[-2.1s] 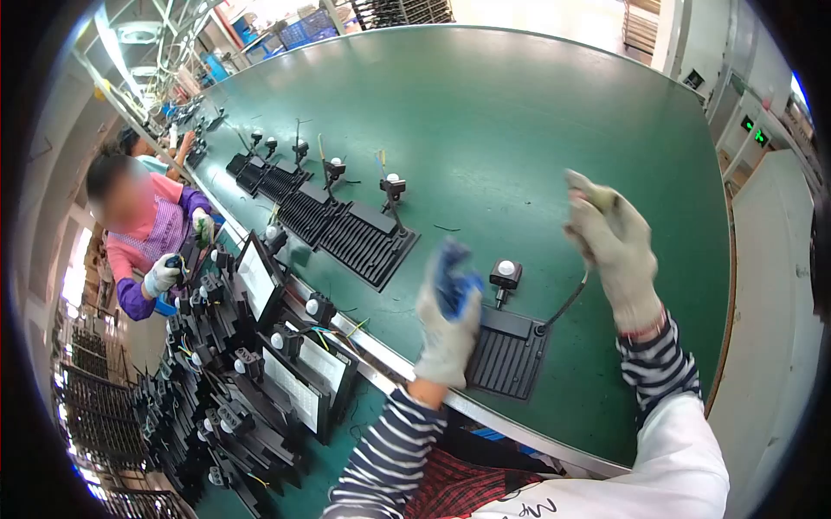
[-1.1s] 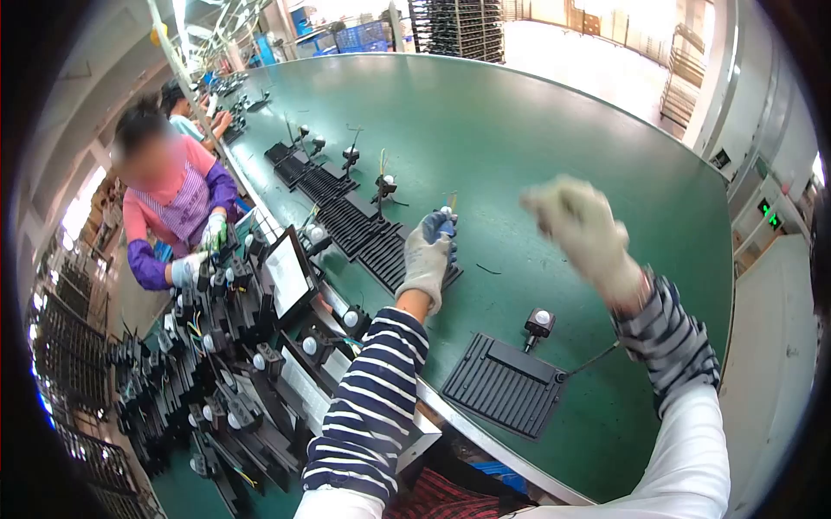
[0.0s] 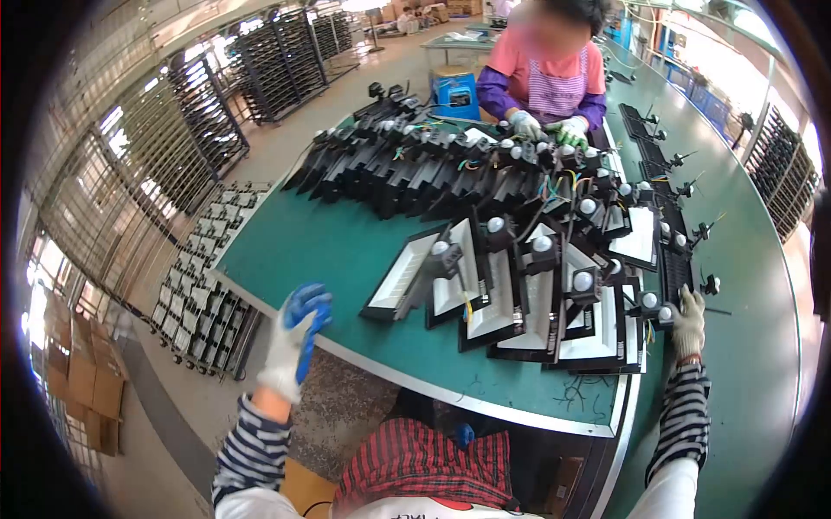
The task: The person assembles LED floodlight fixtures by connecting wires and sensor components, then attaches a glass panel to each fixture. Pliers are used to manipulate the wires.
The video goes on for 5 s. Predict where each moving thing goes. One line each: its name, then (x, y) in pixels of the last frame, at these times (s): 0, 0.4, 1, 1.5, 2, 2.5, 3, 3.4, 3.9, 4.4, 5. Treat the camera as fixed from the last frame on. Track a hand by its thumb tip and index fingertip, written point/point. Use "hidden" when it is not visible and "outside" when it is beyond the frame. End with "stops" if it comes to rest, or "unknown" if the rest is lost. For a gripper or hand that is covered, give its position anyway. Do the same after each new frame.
black LED floodlight with sensor: (403, 275) (411, 282) (422, 289) (467, 396) (487, 405) (487, 401) (467, 454) (455, 465) (452, 472) (458, 478) (467, 497)
small metal scraper blade: hidden hidden (601, 414) (567, 433) (563, 437) (549, 396) (547, 418) (545, 436) (542, 459) hidden hidden
left hand: (318, 299)/(322, 287) (404, 280)/(397, 285) (394, 275)/(404, 267) (437, 408)/(452, 390) (470, 417)/(469, 391) (473, 420)/(468, 387) (457, 457)/(474, 420) (449, 462)/(468, 441) (446, 468)/(462, 450) (457, 478)/(469, 459) (452, 494)/(475, 475)
right hand: (671, 307)/(687, 286) (682, 352)/(673, 353) (629, 401)/(622, 389) (567, 447)/(584, 424) (559, 451)/(575, 434) (544, 410)/(561, 395) (565, 457)/(577, 432) (532, 465)/(546, 443) (541, 473)/(556, 451) (505, 470)/(521, 446) (497, 454)/(496, 441)

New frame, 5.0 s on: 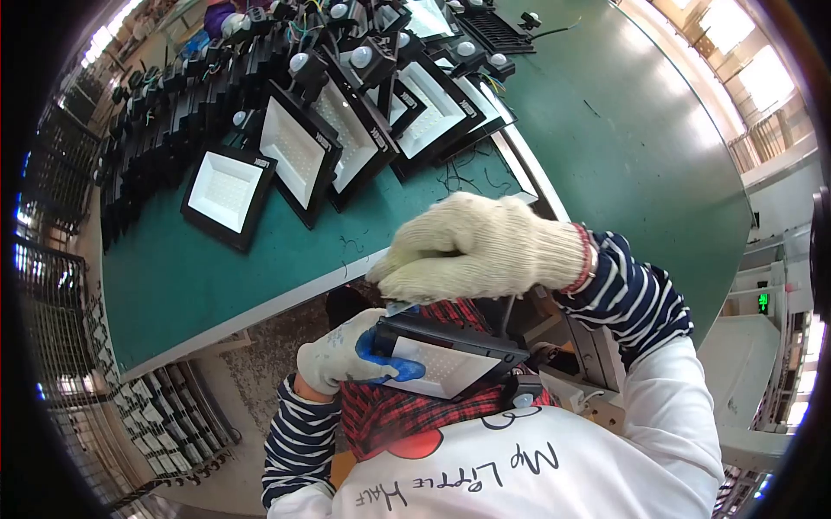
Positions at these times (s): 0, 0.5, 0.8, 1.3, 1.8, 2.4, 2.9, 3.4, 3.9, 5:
black LED floodlight with sensor: (444, 363) (453, 354) (464, 352) (446, 348) (403, 355) (428, 362) (452, 348) (443, 364) (370, 175) (330, 298)
small metal scraper blade: hidden hidden hidden hidden (466, 300) hidden hidden hidden hidden (386, 247)
left hand: (422, 374)/(426, 335) (445, 358)/(444, 310) (459, 346)/(456, 312) (436, 340)/(435, 315) (383, 351)/(376, 324) (432, 348)/(407, 313) (459, 341)/(437, 283) (445, 361)/(446, 303) (419, 318)/(421, 263) (289, 345)/(296, 285)
right hand: (398, 290)/(394, 279) (422, 290)/(414, 270) (452, 293)/(469, 254) (528, 329)/(544, 296) (483, 316)/(474, 273) (412, 310)/(397, 276) (465, 295)/(434, 268) (476, 340)/(453, 287) (458, 235)/(474, 195) (399, 237)/(419, 240)

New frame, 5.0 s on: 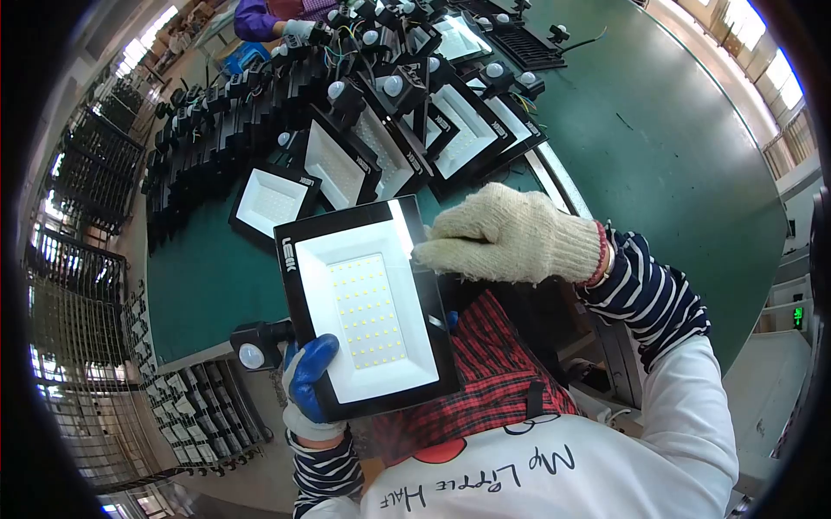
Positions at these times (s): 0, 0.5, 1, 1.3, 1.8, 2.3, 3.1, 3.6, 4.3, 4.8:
black LED floodlight with sensor: (367, 309) (295, 264) (280, 278) (317, 293) (331, 275) (394, 275) (476, 317) (393, 278) (355, 239) (332, 258)
small metal scraper blade: (418, 265) (413, 278) (409, 291) (451, 218) (479, 202) (461, 194) (480, 181) (492, 173) hidden hidden
left hand: (326, 348)/(336, 295) (260, 311)/(282, 265) (393, 334)/(348, 304) (406, 339)/(367, 316) (396, 322)/(376, 311) (429, 336)/(407, 311) (456, 356)/(433, 309) (348, 323)/(377, 254) (323, 283)/(340, 237) (335, 309)/(343, 274)
right hand: (429, 256)/(449, 258) (459, 377)/(472, 354) (424, 309)/(421, 293) (463, 229)/(455, 225) (491, 214)/(484, 177) (475, 213)/(478, 169) (474, 244)/(452, 203) (511, 176)/(487, 158) (506, 403)/(477, 386) (454, 316)/(446, 257)

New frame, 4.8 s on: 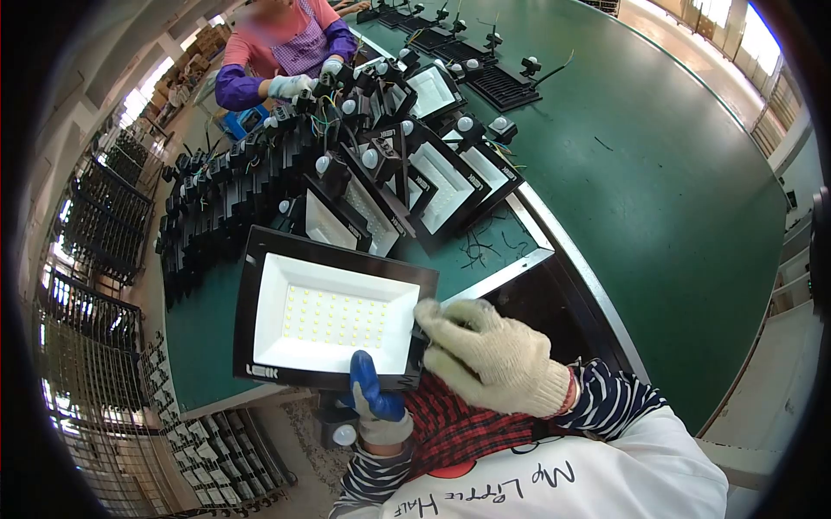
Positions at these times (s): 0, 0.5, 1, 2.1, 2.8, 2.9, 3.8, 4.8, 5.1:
black LED floodlight with sensor: (335, 315) (341, 328) (410, 317) (541, 234) (631, 206) (618, 220) (601, 223) (601, 223) (600, 212)
small metal scraper blade: hidden (445, 282) (422, 247) hidden hidden hidden hidden hidden hidden
left hand: (342, 359)/(347, 328) (367, 368)/(364, 339) (420, 379)/(420, 358) (560, 245)/(540, 223) (647, 241)/(645, 218) (633, 241)/(634, 213) (648, 241)/(656, 220) (651, 240)/(650, 198) (420, 298)/(386, 260)
right hand: (437, 361)/(427, 311) (457, 298)/(460, 256) (434, 266)/(434, 226) (613, 163)/(583, 164) (666, 172)/(663, 164) (653, 180)/(645, 171) (671, 217)/(671, 192) (668, 232)/(679, 205) (616, 253)/(619, 215)

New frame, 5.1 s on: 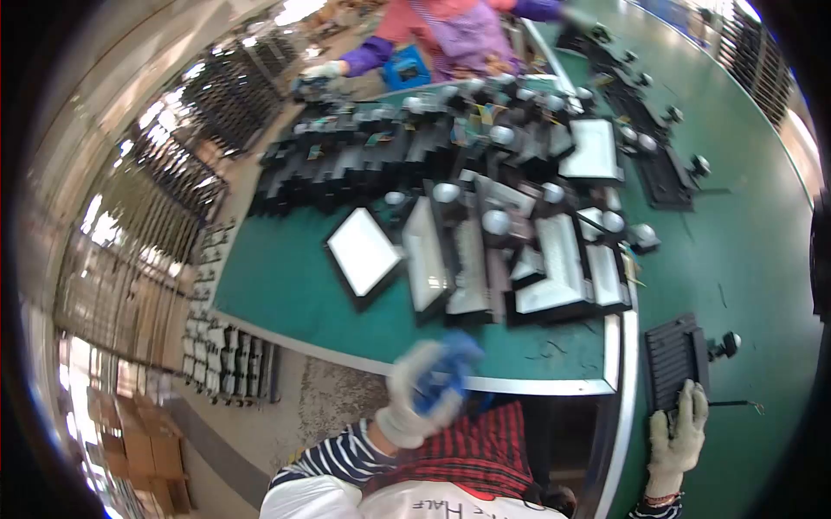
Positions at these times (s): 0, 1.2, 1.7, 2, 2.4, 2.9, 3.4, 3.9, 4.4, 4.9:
black LED floodlight with sensor: (678, 367) (672, 268) stops
black LED floodlight with sensor: (364, 253) (303, 317) (378, 359) (398, 369) (440, 397) (483, 414) (449, 456) (454, 460) (450, 461) (460, 471)
small metal scraper blade: hidden hidden (480, 351) (520, 379) (503, 402) hidden hidden hidden hidden hidden
left hand: (467, 384)/(458, 334) (307, 346)/(315, 319) (407, 398)/(408, 367) (400, 405)/(411, 388) (437, 430)/(439, 392) (463, 456)/(470, 401) (430, 473)/(461, 438) (437, 475)/(452, 443) (428, 478)/(443, 457) (438, 485)/(441, 463)
right hand: (662, 418)/(690, 386) (427, 391)/(439, 357) (476, 374)/(507, 340) (527, 392)/(541, 357) (514, 422)/(526, 391) (528, 419)/(553, 391) (502, 454)/(504, 423) (467, 448)/(463, 419) (477, 458)/(486, 432) (480, 460)/(479, 432)

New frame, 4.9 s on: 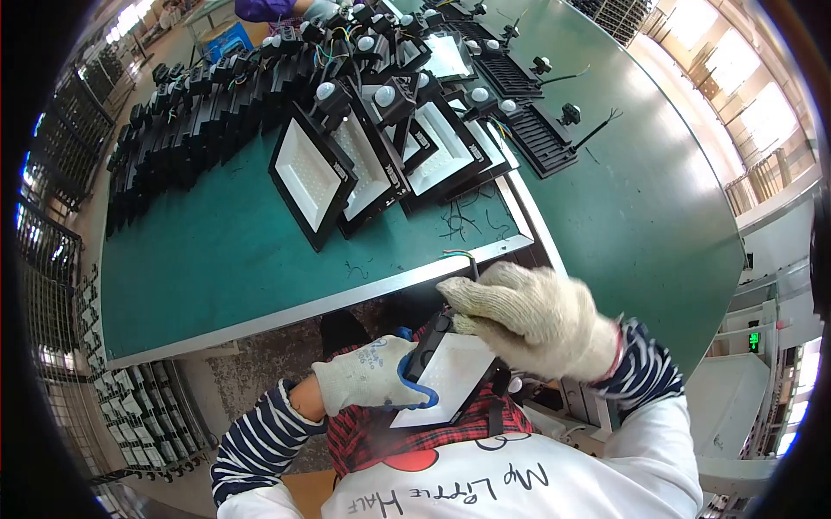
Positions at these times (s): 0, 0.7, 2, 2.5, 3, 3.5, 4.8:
black LED floodlight with sensor: (444, 376) (462, 359) (369, 336) (372, 343) (330, 298) (325, 329) (358, 345)
small metal scraper blade: hidden hidden (462, 223) (447, 246) (434, 229) (411, 200) (445, 215)
left hand: (434, 403)/(418, 381) (456, 376)/(451, 358) (338, 367)/(337, 323) (335, 370)/(339, 320) (306, 329)/(304, 282) (269, 332)/(316, 304) (312, 332)/(355, 307)
right hand: (472, 327)/(456, 292) (494, 341)/(481, 295) (480, 224)/(461, 200) (462, 246)/(453, 231) (435, 339)/(454, 328) (443, 197)/(419, 188) (487, 202)/(454, 196)

